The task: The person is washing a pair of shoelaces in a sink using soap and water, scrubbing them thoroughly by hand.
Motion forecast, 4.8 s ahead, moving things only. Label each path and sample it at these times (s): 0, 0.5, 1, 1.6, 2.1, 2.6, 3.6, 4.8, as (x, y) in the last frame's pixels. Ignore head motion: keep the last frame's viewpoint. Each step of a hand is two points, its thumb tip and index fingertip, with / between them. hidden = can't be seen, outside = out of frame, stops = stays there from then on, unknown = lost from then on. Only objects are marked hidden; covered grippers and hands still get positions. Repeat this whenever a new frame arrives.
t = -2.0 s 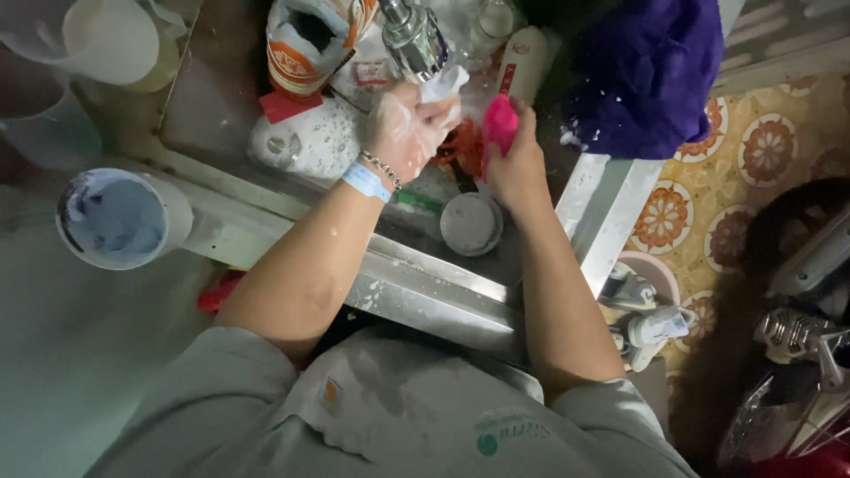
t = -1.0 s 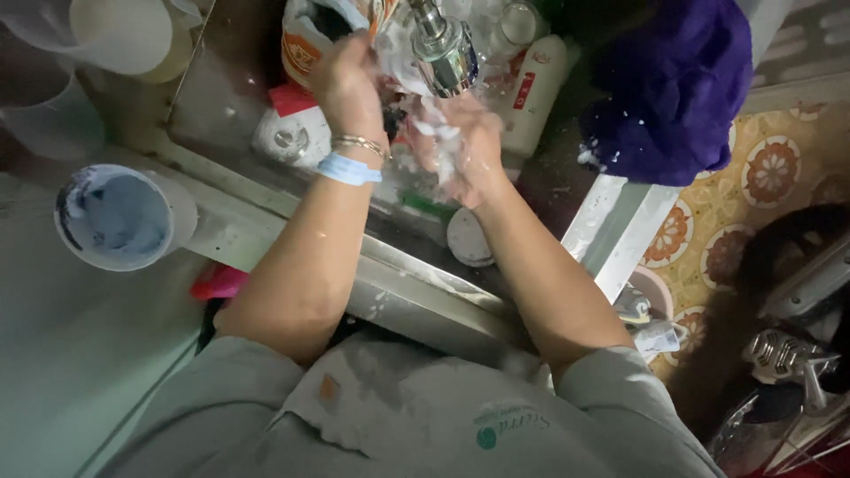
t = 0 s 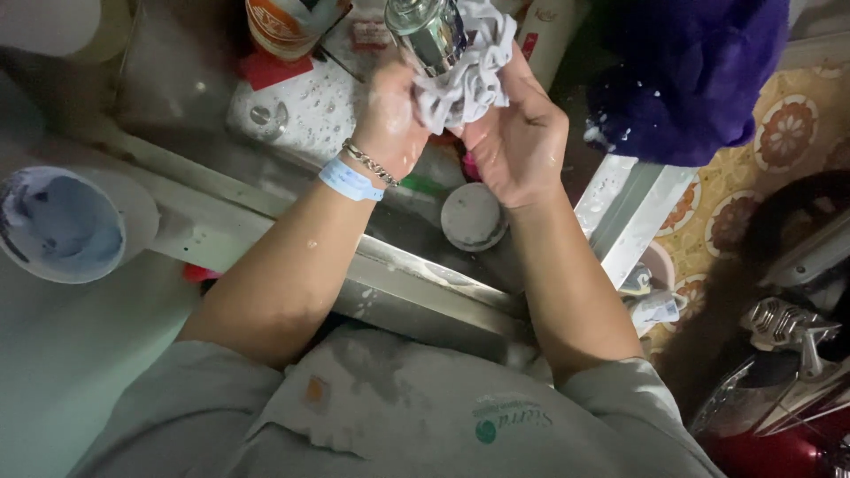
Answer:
white shoelaces: (467, 73) (473, 76) (476, 77) (477, 116) (453, 131) (411, 158) (465, 206) hidden
pink scrub brush: (470, 166) (470, 166) (470, 166) (469, 169) (505, 105) (471, 237) (515, 245) (493, 256)
left hand: (427, 67)/(454, 58) (458, 67)/(454, 65) (507, 128)/(497, 83) (501, 145)/(498, 99) (478, 150)/(470, 122) (460, 166)/(425, 175) (486, 225)/(489, 208) (473, 221)/(473, 223)
right hand: (504, 68)/(482, 23) (491, 74)/(488, 30) (478, 63)/(467, 69) (488, 158)/(487, 140) (504, 106)/(513, 91) (447, 247)/(459, 222) (487, 271)/(522, 222) (480, 284)/(498, 252)

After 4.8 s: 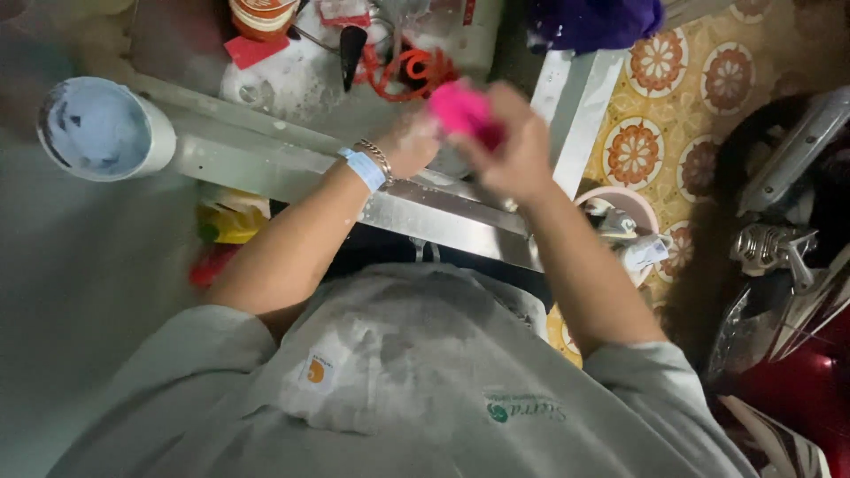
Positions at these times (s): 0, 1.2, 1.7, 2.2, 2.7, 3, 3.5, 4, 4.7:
white shoelaces: hidden hidden (442, 111) (438, 120) (435, 128) (421, 86) outside outside (401, 30)
pink scrub brush: (465, 114) (452, 134) (434, 164) (461, 120) (487, 97) (507, 62) (455, 68) hidden hidden
left hand: (450, 132)/(451, 137) (442, 144)/(448, 148) (451, 137)/(456, 139) (456, 134)/(468, 117) (437, 114)/(441, 116) (422, 78)/(422, 75) (426, 16)/outside (411, 27)/(406, 9) (382, 2)/(394, 8)
right hand: (457, 129)/(468, 109) (439, 162)/(442, 136) (442, 161)/(446, 138) (456, 139)/(465, 114) (463, 129)/(475, 111) (483, 76)/(505, 46) (448, 81)/(464, 36) outside outside

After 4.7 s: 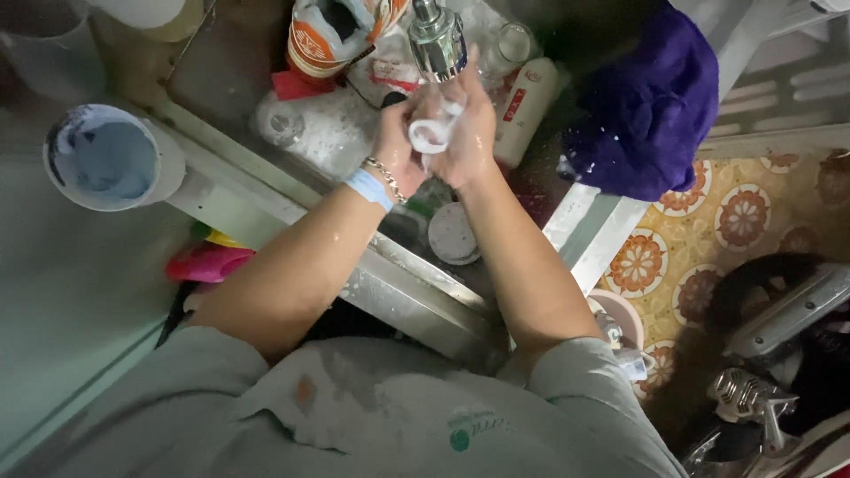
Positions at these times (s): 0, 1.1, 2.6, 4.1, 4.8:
white shoelaces: (433, 127) hidden (515, 85) (477, 110) hidden
left hand: (424, 93)/(433, 103) (457, 66)/(464, 67) (469, 65)/(488, 49) (481, 72)/(509, 59) (456, 107)/(503, 98)
right hand: (469, 59)/(461, 105) (470, 70)/(426, 61) (542, 92)/(529, 74) (482, 109)/(517, 66) (439, 129)/(469, 62)

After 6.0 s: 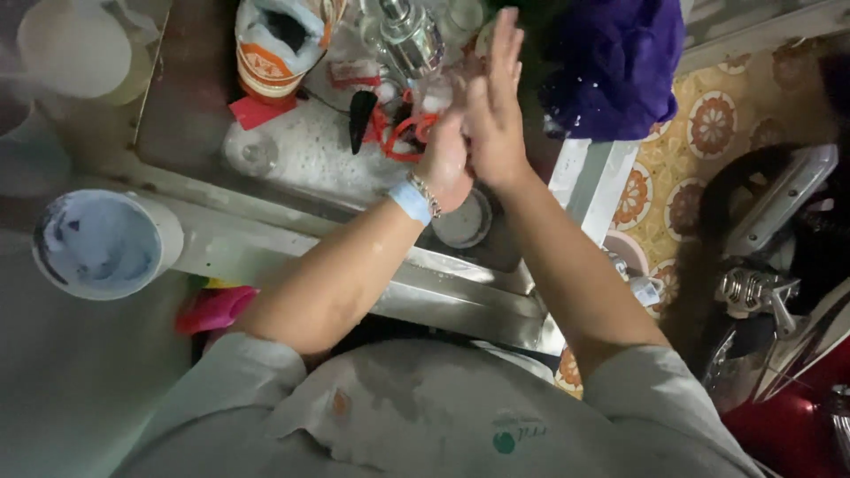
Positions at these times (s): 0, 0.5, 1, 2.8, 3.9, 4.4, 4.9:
white shoelaces: hidden hidden (483, 84) hidden hidden (495, 106) (468, 176)
left hand: (460, 81)/(491, 56) (453, 124)/(479, 69) (426, 126)/(462, 87) (369, 71)/(368, 92) (464, 93)/(482, 63) (476, 83)/(499, 73) (505, 142)/(512, 89)
right hand: (470, 83)/(498, 22) (483, 111)/(499, 53) (500, 76)/(503, 40) (441, 222)/(444, 230) (471, 104)/(502, 34) (505, 116)/(511, 49) (515, 124)/(523, 59)

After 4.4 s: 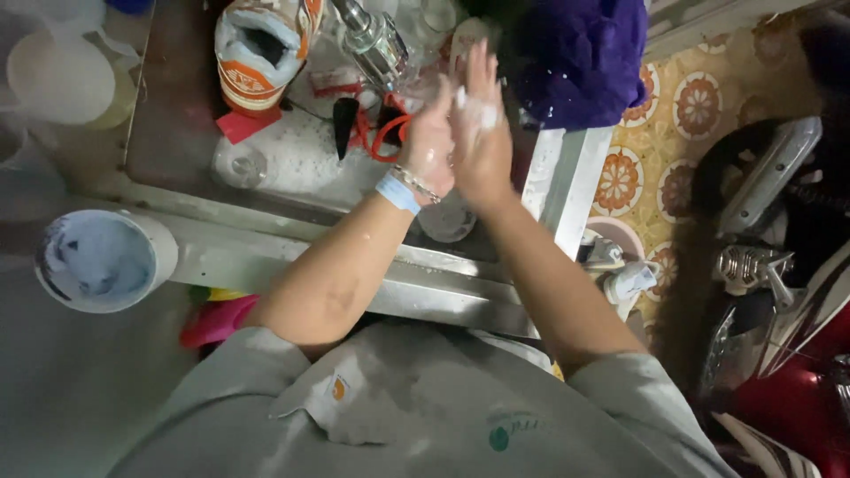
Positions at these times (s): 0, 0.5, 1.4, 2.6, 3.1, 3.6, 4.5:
white shoelaces: (462, 101) (443, 170) hidden (391, 115) (387, 109) (384, 103) (426, 82)
pink scrub brush: (443, 143) (443, 143) (443, 143) (423, 117) hidden hidden (373, 115)
black handled brush: hidden hidden hidden (431, 172) (431, 172) (439, 174) (457, 179)
orange shoelaces: (382, 133) (382, 133) (382, 133) (382, 133) (382, 133) (382, 133) (419, 193)
left hand: (445, 81)/(467, 71) (478, 136)/(478, 85) (462, 106)/(481, 96) (368, 44)/(369, 33) (336, 38)/(353, 34) (336, 53)/(346, 42) (414, 44)/(425, 32)
right hand: (466, 108)/(468, 46) (478, 115)/(483, 54) (475, 98)/(485, 27) (436, 109)/(427, 100) (402, 129)/(410, 136) (425, 172)/(427, 170) (493, 207)/(492, 195)

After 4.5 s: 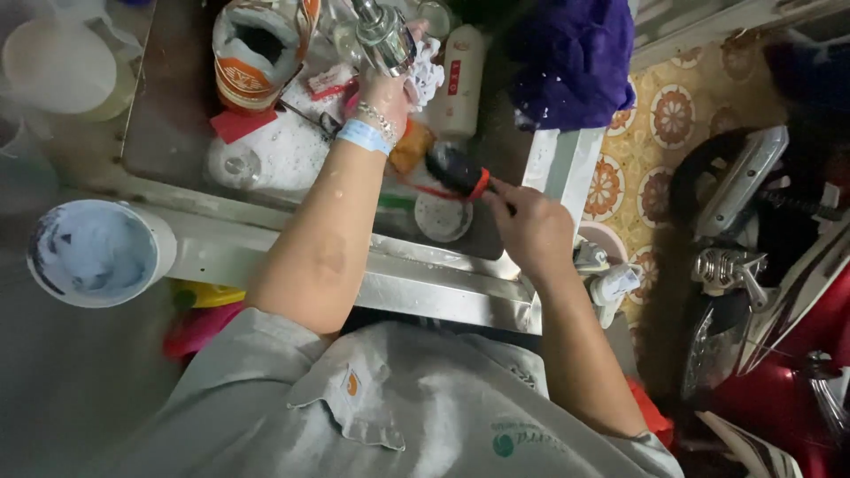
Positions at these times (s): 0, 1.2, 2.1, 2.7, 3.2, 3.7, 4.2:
white shoelaces: (424, 74) (489, 106) (481, 115) (475, 107) (466, 123) (455, 84) (452, 105)
black handled brush: (456, 170) (529, 104) (474, 139) (472, 128) (498, 99) (455, 135) (499, 110)
orange shoelaces: (422, 179) (401, 134) (401, 134) (401, 134) (401, 134) (401, 134) hidden
left hand: (412, 36)/(423, 25) (505, 111)/(506, 99) (468, 142)/(468, 138) (458, 176)/(452, 160) (453, 108)/(464, 107) (421, 71)/(436, 64) (457, 116)/(456, 123)
right hand: (492, 196)/(490, 185) (540, 148)/(551, 117) (495, 181)/(495, 170) (494, 173)/(492, 161) (511, 151)/(509, 137) (477, 177)/(477, 165) (505, 157)/(505, 145)

